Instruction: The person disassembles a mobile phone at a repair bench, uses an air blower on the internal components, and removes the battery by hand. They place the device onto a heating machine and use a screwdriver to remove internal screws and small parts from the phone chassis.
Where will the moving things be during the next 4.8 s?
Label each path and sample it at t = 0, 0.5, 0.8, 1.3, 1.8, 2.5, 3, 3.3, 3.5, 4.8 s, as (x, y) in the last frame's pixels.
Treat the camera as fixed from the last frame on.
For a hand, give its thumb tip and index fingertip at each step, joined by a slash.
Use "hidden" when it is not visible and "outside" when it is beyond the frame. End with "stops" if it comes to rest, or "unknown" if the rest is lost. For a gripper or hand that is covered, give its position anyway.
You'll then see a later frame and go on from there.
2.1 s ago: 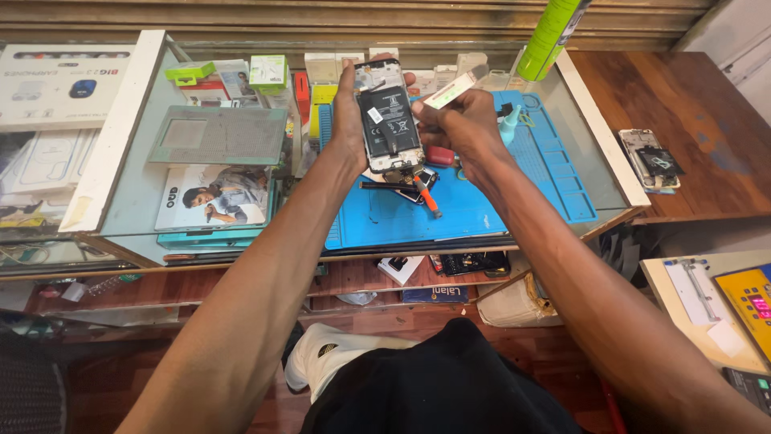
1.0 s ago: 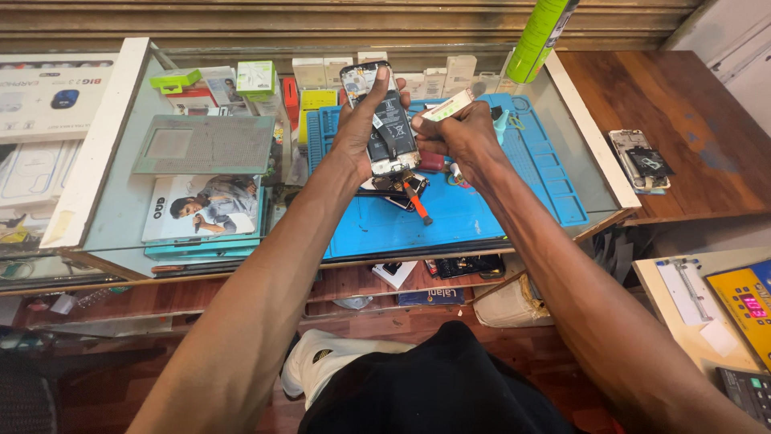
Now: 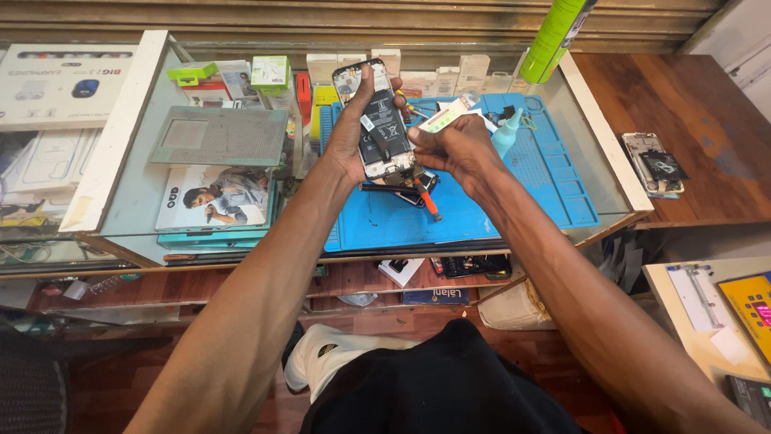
flat white pry tool with green label: (445, 117) (444, 120) (438, 117) (425, 91) (442, 94) (438, 82) (441, 76) stops
teal squeeze bottle with nozzle: (506, 135) (506, 135) (506, 135) (506, 135) (487, 112) (469, 98) (469, 92) (467, 92) (465, 91) (483, 81)
left hand: (364, 70)/(399, 83) (364, 64)/(406, 81) (360, 64)/(400, 75) (359, 74)/(379, 74) (358, 81)/(394, 85) (351, 80)/(386, 78) (356, 77)/(391, 75) (355, 79)/(390, 77) (355, 79)/(391, 77) (349, 76)/(387, 73)
right hand: (412, 133)/(418, 130) (417, 129)/(421, 139) (415, 125)/(421, 128) (491, 123)/(537, 100) (481, 130)/(487, 100) (477, 115)/(468, 86) (481, 107)/(468, 79) (479, 106)/(465, 77) (478, 107)/(464, 77) (483, 100)/(490, 86)

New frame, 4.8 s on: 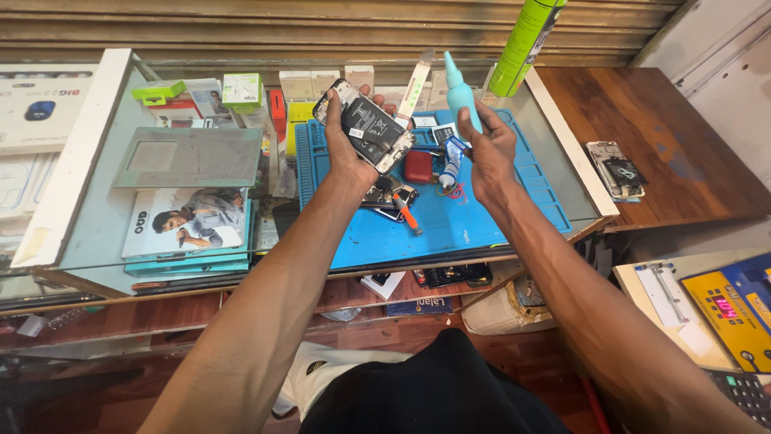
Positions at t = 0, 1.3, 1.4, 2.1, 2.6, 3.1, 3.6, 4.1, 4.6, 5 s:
opened smartphone with black battery: (366, 127) (368, 129) (367, 130) (364, 138) (377, 141) (383, 135) (382, 125) (386, 138) (393, 143) (391, 146)
flat white pry tool with green label: (414, 89) (421, 103) (420, 106) (414, 114) (429, 116) (442, 119) (448, 119) (448, 103) (448, 111) (448, 113)
teal squeeze bottle with nozzle: (460, 98) (455, 134) (456, 134) (503, 114) (519, 141) (515, 147) stops
left hand: (328, 91)/(366, 88) (340, 90)/(374, 95) (339, 91)/(372, 96) (336, 99)/(371, 103) (352, 103)/(383, 108) (365, 95)/(396, 104) (329, 86)/(398, 93) (340, 96)/(410, 100) (350, 98)/(418, 121) (344, 95)/(421, 110)
right hand: (459, 115)/(465, 101) (434, 155)/(458, 133) (434, 155)/(455, 137) (479, 128)/(512, 96) (497, 161)/(527, 127) (434, 134)/(436, 133) (417, 138)/(421, 128) (415, 120)/(422, 116) (413, 122)/(421, 120) (414, 128)/(419, 121)

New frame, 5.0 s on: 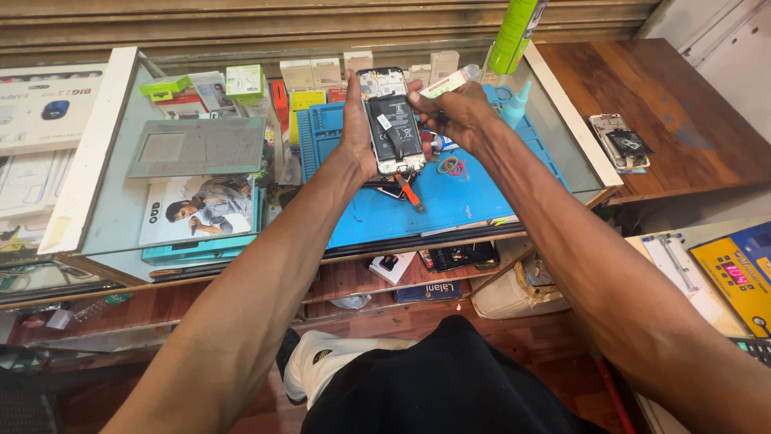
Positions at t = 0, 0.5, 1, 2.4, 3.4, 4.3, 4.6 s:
flat white pry tool with green label: (447, 84) (464, 85) (464, 89) (457, 91) (438, 91) (449, 103) (447, 103)
left hand: (342, 71)/(420, 82) (358, 57)/(426, 85) (362, 53)/(429, 88) (362, 56)/(421, 98) (337, 54)/(400, 87) (351, 69)/(409, 99) (351, 67)/(410, 99)
right hand: (414, 101)/(418, 94) (426, 94)/(426, 88) (426, 95)/(429, 91) (422, 94)/(414, 94) (411, 111)/(412, 106) (417, 118)/(416, 111) (417, 120)/(417, 116)

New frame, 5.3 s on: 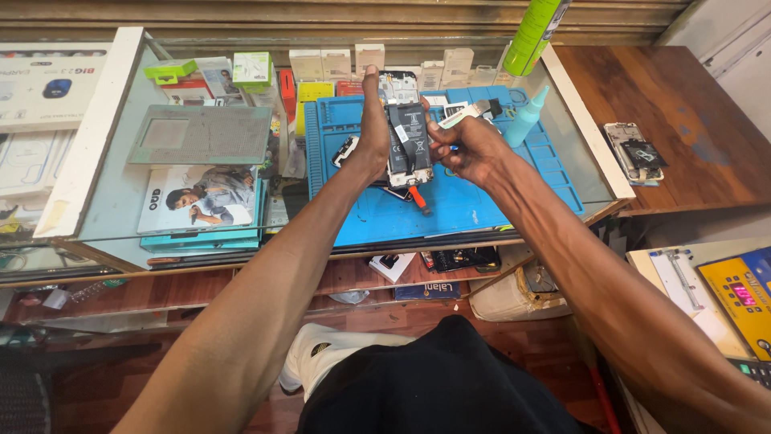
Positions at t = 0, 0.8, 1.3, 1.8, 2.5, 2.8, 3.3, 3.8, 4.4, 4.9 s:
opened smartphone with black battery: (405, 128) (401, 120) (397, 112) (398, 98) (403, 98) (402, 111) (404, 107) (403, 113) (400, 119) (401, 120)
flat white pry tool with green label: (461, 116) (460, 104) (462, 98) (472, 93) (471, 87) (471, 103) (468, 102) (471, 112) (462, 113) (459, 112)
left hand: (367, 66)/(420, 100) (353, 59)/(420, 90) (350, 53)/(415, 84) (350, 31)/(416, 64) (357, 32)/(419, 65) (355, 49)/(420, 80) (362, 42)/(423, 74) (362, 56)/(422, 84) (361, 57)/(422, 91) (359, 63)/(418, 91)
right hand: (429, 127)/(428, 122) (434, 119)/(431, 112) (428, 118)/(424, 107) (437, 110)/(437, 107) (438, 111)/(438, 107) (440, 121)/(442, 116) (434, 114)/(438, 114) (435, 124)/(438, 129) (432, 124)/(432, 117) (428, 125)/(432, 125)

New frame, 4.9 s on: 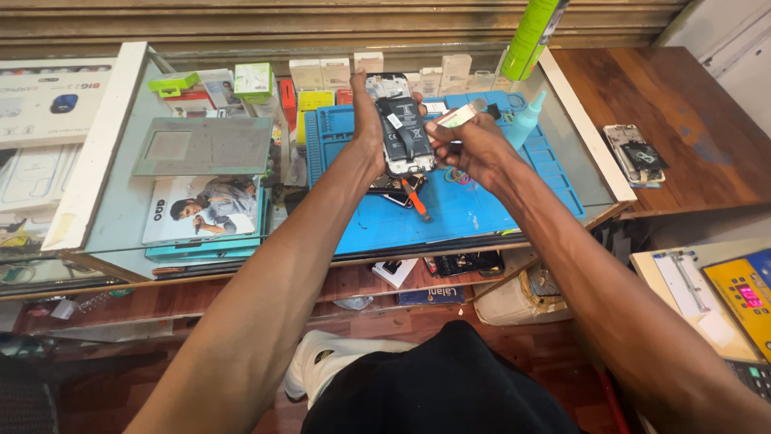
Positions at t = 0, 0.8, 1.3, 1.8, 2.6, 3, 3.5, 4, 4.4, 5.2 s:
opened smartphone with black battery: (401, 124) (399, 122) (395, 123) (393, 128) (396, 123) (398, 116) (394, 106) (390, 96) (381, 94) (380, 94)
flat white pry tool with green label: (459, 116) (455, 114) (452, 114) (446, 114) (442, 116) (444, 109) (445, 96) (441, 90) (427, 78) (422, 76)
left hand: (358, 69)/(417, 95) (354, 66)/(412, 95) (347, 67)/(414, 93) (343, 76)/(410, 97) (352, 66)/(405, 95) (352, 60)/(404, 85) (347, 49)/(403, 75) (345, 31)/(402, 68) (334, 35)/(385, 56) (336, 32)/(376, 54)
right hand: (429, 129)/(432, 129) (428, 131)/(435, 145) (415, 125)/(436, 141) (415, 126)/(432, 138) (397, 140)/(413, 138) (397, 133)/(414, 131) (396, 123)/(409, 118) (391, 106)/(406, 117) (378, 108)/(391, 106) (376, 105)/(384, 102)

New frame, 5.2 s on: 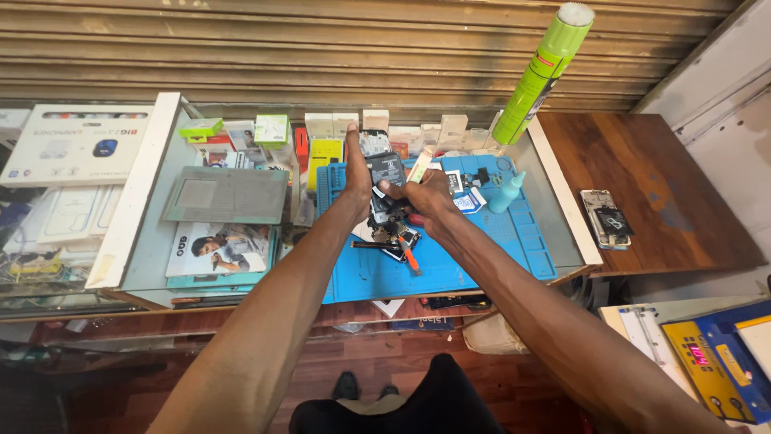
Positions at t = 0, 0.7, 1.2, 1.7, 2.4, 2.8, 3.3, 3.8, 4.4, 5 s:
opened smartphone with black battery: (384, 174) (389, 165) (383, 162) (377, 162) (376, 164) (380, 173) (382, 182) (381, 188) (365, 184) (364, 164)
flat white pry tool with green label: (420, 166) (425, 160) (419, 157) (417, 153) (415, 158) (417, 167) (417, 176) (416, 182) (426, 186) hidden
left hand: (350, 127)/(382, 140) (353, 119)/(399, 142) (349, 116)/(386, 133) (339, 119)/(383, 144) (339, 121)/(384, 140) (343, 137)/(360, 142) (343, 146)/(378, 159) (341, 153)/(378, 160) (319, 144)/(381, 154) (322, 128)/(384, 136)
right hand: (381, 188)/(388, 184) (387, 179)/(394, 180) (381, 175)/(388, 173) (381, 179)/(390, 176) (374, 184)/(382, 175) (378, 195)/(387, 187) (379, 199)/(387, 192) (380, 205)/(388, 200) (422, 197)/(435, 191) (370, 213)/(379, 194)

